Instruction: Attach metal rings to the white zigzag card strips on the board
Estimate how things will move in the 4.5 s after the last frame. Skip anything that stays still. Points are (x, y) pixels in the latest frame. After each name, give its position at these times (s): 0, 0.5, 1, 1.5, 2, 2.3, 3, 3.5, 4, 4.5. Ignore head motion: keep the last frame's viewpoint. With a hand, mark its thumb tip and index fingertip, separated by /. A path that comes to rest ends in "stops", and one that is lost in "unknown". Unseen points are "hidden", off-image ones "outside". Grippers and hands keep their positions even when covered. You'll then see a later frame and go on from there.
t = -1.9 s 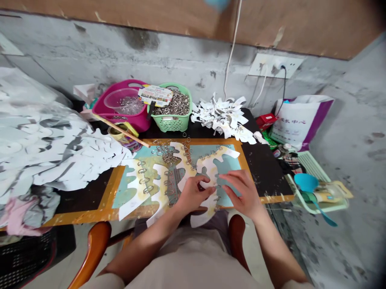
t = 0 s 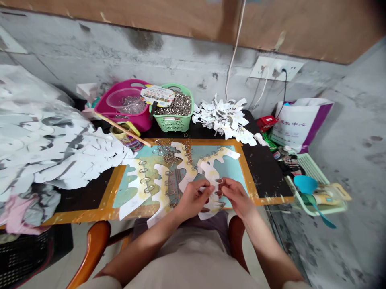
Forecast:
left hand: (215, 188)/(211, 194) (216, 190)/(210, 198) (212, 190)/(206, 197) (210, 183)/(206, 192) (212, 188)/(208, 201) (213, 196)/(210, 196) (214, 194)/(201, 202) (215, 198)/(207, 200) (207, 188)/(203, 192) (210, 188)/(208, 185)
right hand: (222, 188)/(218, 185) (218, 188)/(218, 190) (218, 188)/(216, 191) (216, 194)/(216, 197) (224, 189)/(219, 194) (219, 191)/(221, 200) (217, 187)/(221, 197) (216, 192)/(223, 199) (215, 194)/(218, 201) (218, 185)/(221, 195)

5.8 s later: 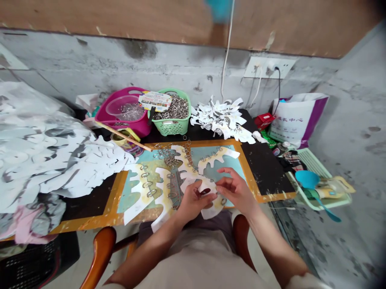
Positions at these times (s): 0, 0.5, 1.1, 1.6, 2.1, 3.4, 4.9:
white zigzag card strip with metal rings: (209, 188) (220, 197) (222, 196) (225, 196) (225, 196) (217, 206) (216, 205)
left hand: (219, 196)/(209, 191) (212, 196)/(212, 180) (213, 197)/(220, 192) (218, 201)/(223, 193) (221, 205)/(225, 199) (231, 219)/(225, 219) (228, 219)/(221, 220)
right hand: (216, 188)/(218, 174) (223, 193)/(213, 183) (231, 198)/(225, 192) (231, 197)/(226, 188) (230, 198)/(229, 199) (238, 211)/(236, 206) (230, 208)/(226, 208)

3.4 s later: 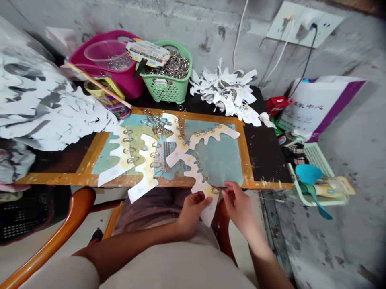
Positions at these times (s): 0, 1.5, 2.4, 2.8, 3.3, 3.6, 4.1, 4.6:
white zigzag card strip with metal rings: (202, 184) (200, 183) (202, 181) (208, 176) (211, 171) stops
left hand: (214, 199)/(208, 198) (210, 198)/(203, 198) (214, 199)/(209, 196) (216, 209)/(219, 201) (219, 179)/(227, 172) (221, 178)/(225, 180) (220, 179)/(223, 184) (220, 179)/(222, 181)
right hand: (224, 192)/(223, 187) (215, 188)/(211, 187) (216, 188)/(215, 189) (224, 180)/(223, 182) (226, 179)/(223, 180) (228, 183)/(225, 182) (227, 180)/(222, 182) (233, 183)/(228, 175)

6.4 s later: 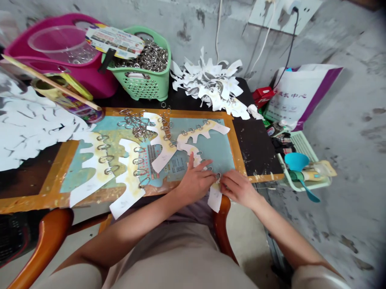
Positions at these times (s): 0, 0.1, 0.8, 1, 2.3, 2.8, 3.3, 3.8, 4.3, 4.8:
white zigzag card strip with metal rings: (205, 169) (205, 169) (206, 172) (207, 171) (209, 171) (207, 171) (207, 171) (205, 168) (210, 187) (212, 190)
left hand: (213, 179)/(216, 182) (213, 179)/(217, 182) (213, 182)/(220, 183) (211, 183)/(220, 184) (209, 178)/(215, 179) (214, 179)/(216, 181) (209, 183)/(213, 186) (209, 191)/(215, 186) (220, 185)/(215, 188) (219, 184)/(210, 191)
right hand: (222, 185)/(220, 186) (223, 187)/(220, 187) (229, 193)/(224, 183) (225, 194)/(224, 180) (223, 189)/(222, 178) (219, 186)/(218, 184) (221, 186)/(218, 183) (223, 182)/(223, 182) (225, 184)/(224, 187) (224, 190)/(224, 190)

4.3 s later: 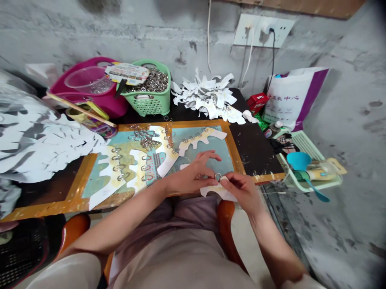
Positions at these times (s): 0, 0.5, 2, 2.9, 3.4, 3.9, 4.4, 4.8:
white zigzag card strip with metal rings: (208, 185) (209, 188) (203, 181) (199, 179) (201, 175) (201, 179) stops
left hand: (217, 183)/(213, 187) (215, 181)/(208, 189) (214, 196)/(215, 195) (206, 176)/(202, 180) (213, 182)/(207, 176) (210, 183)/(205, 187) (209, 178)/(206, 181) (218, 187)/(210, 183)
right hand: (221, 182)/(221, 185) (220, 186)/(221, 188) (221, 174)/(218, 179) (213, 185)/(216, 189) (216, 182)/(220, 185) (220, 180)/(220, 189) (219, 179)/(218, 184) (220, 172)/(217, 174)

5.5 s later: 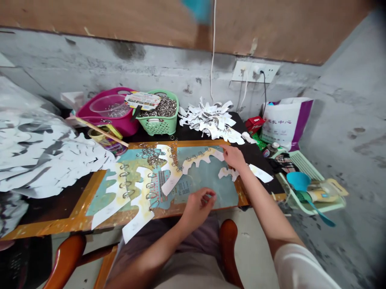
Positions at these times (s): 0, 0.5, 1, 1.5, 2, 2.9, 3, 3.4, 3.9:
white zigzag card strip with metal rings: (204, 156) (204, 176) (210, 194) (211, 198) (210, 197) (218, 193) stops
left hand: (217, 197)/(217, 196) (213, 183)/(210, 178) (219, 212)/(214, 208) (221, 216)/(213, 208) (219, 216)/(212, 207) (226, 201)/(230, 201) (226, 201)/(230, 204) stops
right hand: (225, 153)/(219, 145) (217, 198)/(218, 184) (231, 216)/(229, 202) (228, 210)/(226, 204) (222, 205)/(221, 204) (232, 205)/(228, 206) (234, 205)/(229, 203) (232, 203)/(226, 204) (237, 205)/(228, 201)

